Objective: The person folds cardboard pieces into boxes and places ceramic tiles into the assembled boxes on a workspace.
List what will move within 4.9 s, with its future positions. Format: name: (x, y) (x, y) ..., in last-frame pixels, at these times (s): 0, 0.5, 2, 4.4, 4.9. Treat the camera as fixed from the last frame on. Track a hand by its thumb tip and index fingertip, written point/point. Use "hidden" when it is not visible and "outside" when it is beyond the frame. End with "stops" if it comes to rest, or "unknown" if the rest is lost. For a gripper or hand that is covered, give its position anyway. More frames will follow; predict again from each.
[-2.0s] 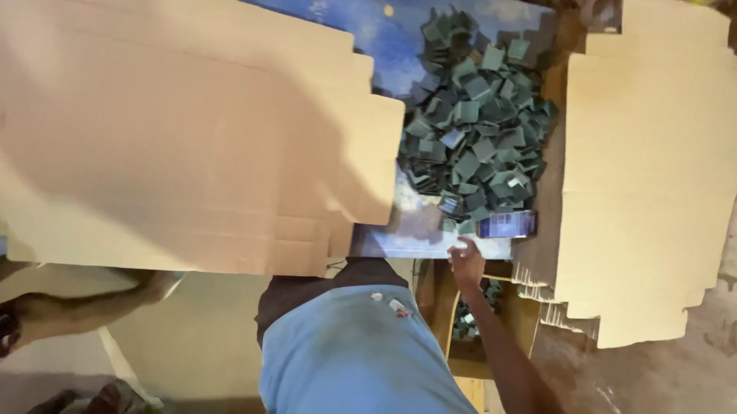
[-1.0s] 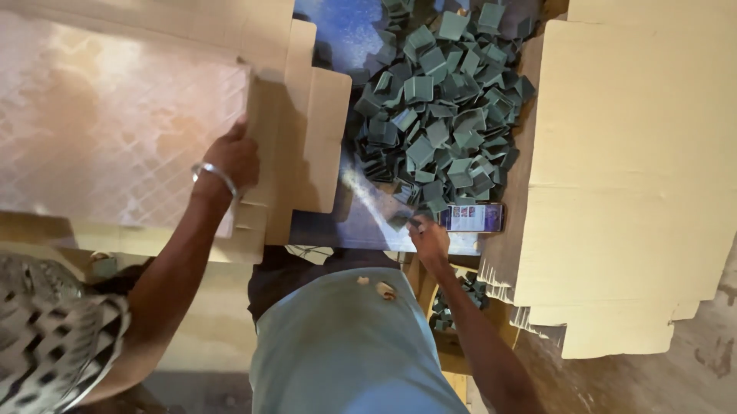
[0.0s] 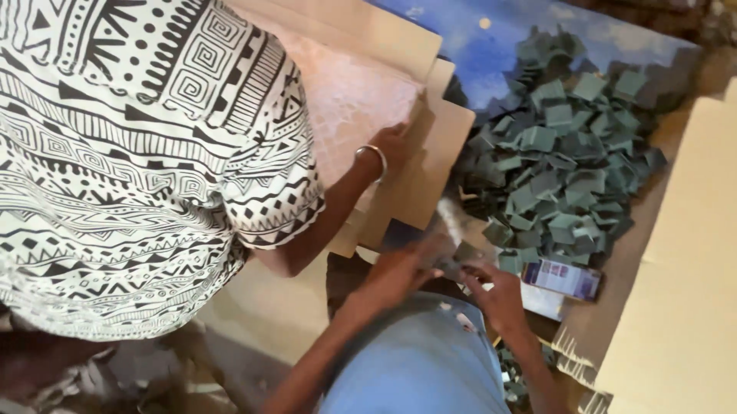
die-cut cardboard box blank: (328, 115) (328, 115) (328, 115) (289, 77) (290, 83)
dark green plastic corner protector: (444, 265) (387, 267) (130, 88) (161, 91) (171, 98)
dark green plastic corner protector: (466, 267) (455, 253) (371, 172) (345, 152) hidden
left hand: (439, 274)/(439, 237) (384, 266)/(383, 259) (128, 83)/(133, 86) (147, 92)/(127, 94) (157, 100)/(139, 95)
right hand: (467, 275)/(468, 263) (457, 259)/(462, 255) (378, 187)/(381, 186) unknown

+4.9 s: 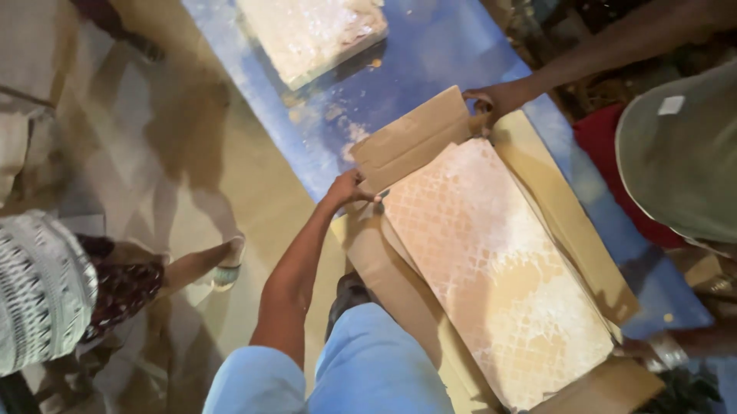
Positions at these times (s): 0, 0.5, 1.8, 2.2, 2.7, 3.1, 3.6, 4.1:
die-cut cardboard box blank: (489, 262) (480, 275) (522, 324) (524, 301) outside hidden hidden hidden
die-cut cardboard box blank: hidden hidden outside outside outside outside (485, 246) (462, 219)
left hand: (378, 200)/(362, 176) (391, 234)/(396, 198) (405, 336)/(414, 316) (426, 336)/(447, 317) outside (544, 404)/(531, 400) (398, 292)/(394, 296) (371, 279)/(361, 274)

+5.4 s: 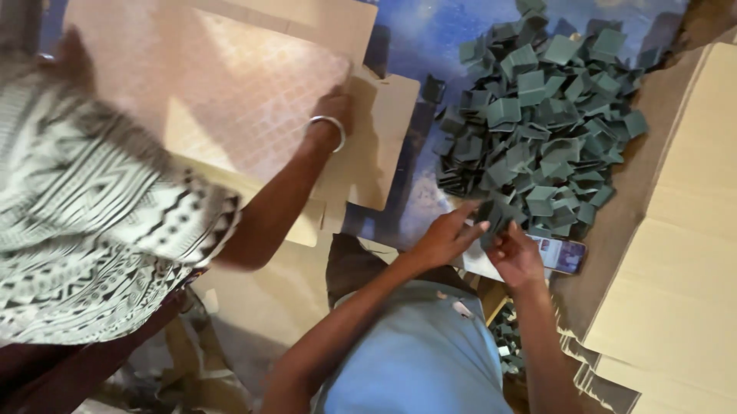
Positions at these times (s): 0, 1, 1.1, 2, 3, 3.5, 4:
dark green plastic corner protector: (486, 214) (432, 214) (397, 209) hidden (279, 93) (277, 95) (249, 156)
dark green plastic corner protector: (500, 224) (446, 233) (438, 214) (402, 178) outside outside (410, 114)
left hand: (482, 226)/(482, 202) (427, 232)/(434, 205) (389, 225)/(392, 203) (275, 202)/(288, 187) (269, 96)/(277, 102) (268, 98)/(273, 103) (247, 158)/(248, 152)
right hand: (516, 222)/(508, 223) (452, 226)/(447, 224) (432, 222)/(423, 218) (397, 182)/(399, 186) outside outside (408, 115)/(407, 114)

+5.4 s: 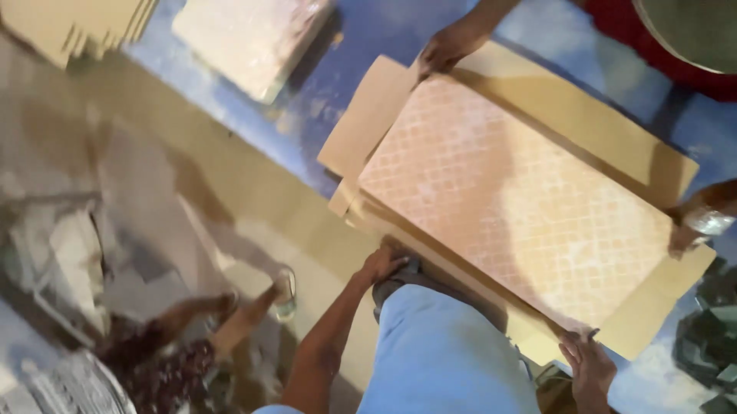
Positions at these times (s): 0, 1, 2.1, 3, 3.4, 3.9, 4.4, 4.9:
die-cut cardboard box blank: (512, 207) (512, 207) (489, 192) (485, 190) (495, 195) (496, 248) (564, 184) (564, 184)
dark green plastic corner protector: (405, 266) (343, 172) (344, 171) hidden hidden hidden hidden hidden
dark green plastic corner protector: (585, 335) (570, 311) (571, 316) hidden hidden hidden hidden hidden
left hand: (405, 257)/(402, 253) (342, 167)/(342, 173) (341, 174)/(313, 159) (352, 186)/(343, 189) (349, 186)/(338, 194) (442, 314)/(454, 293) (529, 299)/(536, 271) (593, 381)/(591, 358)
right hand: (591, 340)/(578, 330) (570, 315)/(561, 310) (571, 321)/(583, 317) (561, 310)/(552, 304) (567, 308)/(553, 315) (597, 346)/(560, 319) outside outside

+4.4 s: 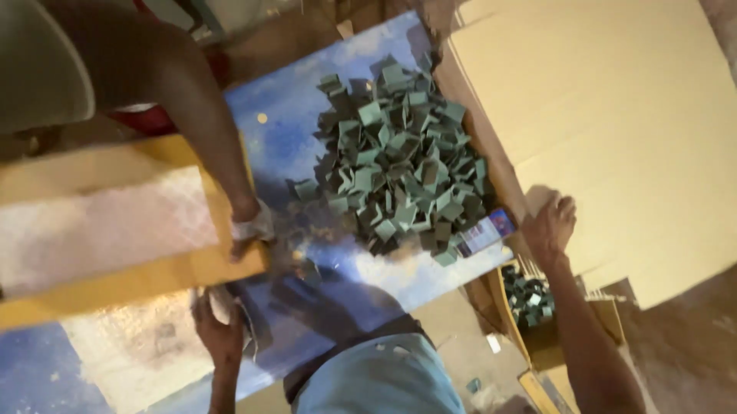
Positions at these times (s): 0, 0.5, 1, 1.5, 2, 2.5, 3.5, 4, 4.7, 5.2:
die-cut cardboard box blank: (605, 132) (592, 140) (172, 204) (124, 285) (145, 262) (144, 208) stops
dark green plastic corner protector: hidden hidden hidden hidden hidden (449, 184) (359, 338) outside (258, 351) (31, 197)
dark green plastic corner protector: hidden hidden hidden hidden hidden hidden (376, 262) (390, 315) (342, 254) (201, 102)
thin brown liner sheet: hidden hidden hidden hidden hidden hidden outside outside outside (25, 123)
left hand: (241, 301)/(212, 285) (317, 310)/(312, 290) (191, 305)/(200, 296) (208, 344)/(216, 340) (219, 370)/(224, 362) (329, 375)/(324, 371) outside outside/(306, 412) (250, 345)/(252, 341) (27, 204)/(15, 202)
right hand: (524, 216)/(558, 191) (568, 202)/(566, 213) (270, 341)/(244, 332) (273, 351)/(259, 342) (381, 264)/(378, 257) (441, 186)/(453, 171) (378, 273)/(378, 250) (399, 318)/(398, 317) (348, 261)/(349, 252) (196, 96)/(198, 87)

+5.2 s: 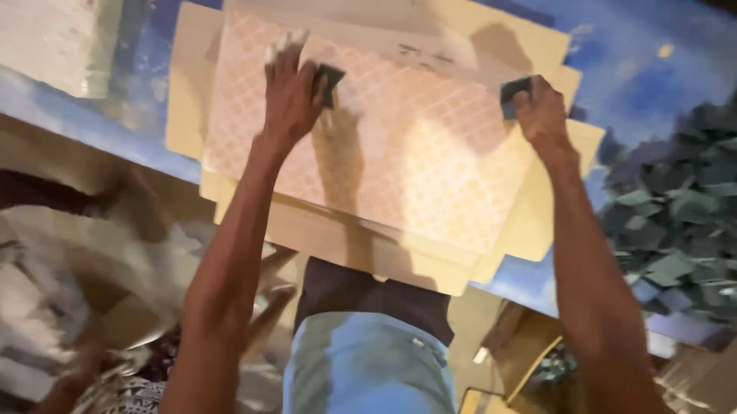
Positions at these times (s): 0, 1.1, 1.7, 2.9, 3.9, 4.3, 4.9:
die-cut cardboard box blank: (380, 138) (380, 138) (380, 138) (380, 138) (380, 138) (380, 138) (357, 133)
dark green plastic corner protector: (327, 84) (293, 76) (219, 188) hidden hidden hidden (221, 164)
dark green plastic corner protector: (516, 98) (511, 113) (523, 241) hidden hidden hidden (502, 237)
thin brown liner sheet: (415, 46) (379, 28) (309, 51) stops
left hand: (322, 89)/(312, 80) (286, 89)/(281, 83) (220, 185)/(219, 184) (224, 155)/(242, 176) (207, 154)/(230, 175) (219, 155)/(210, 163) (217, 164)/(215, 166)
right hand: (521, 92)/(525, 82) (520, 120)/(525, 107) (518, 233)/(510, 242) (516, 229)/(526, 218) (543, 211)/(518, 230) (510, 200)/(496, 215) (496, 245)/(504, 237)

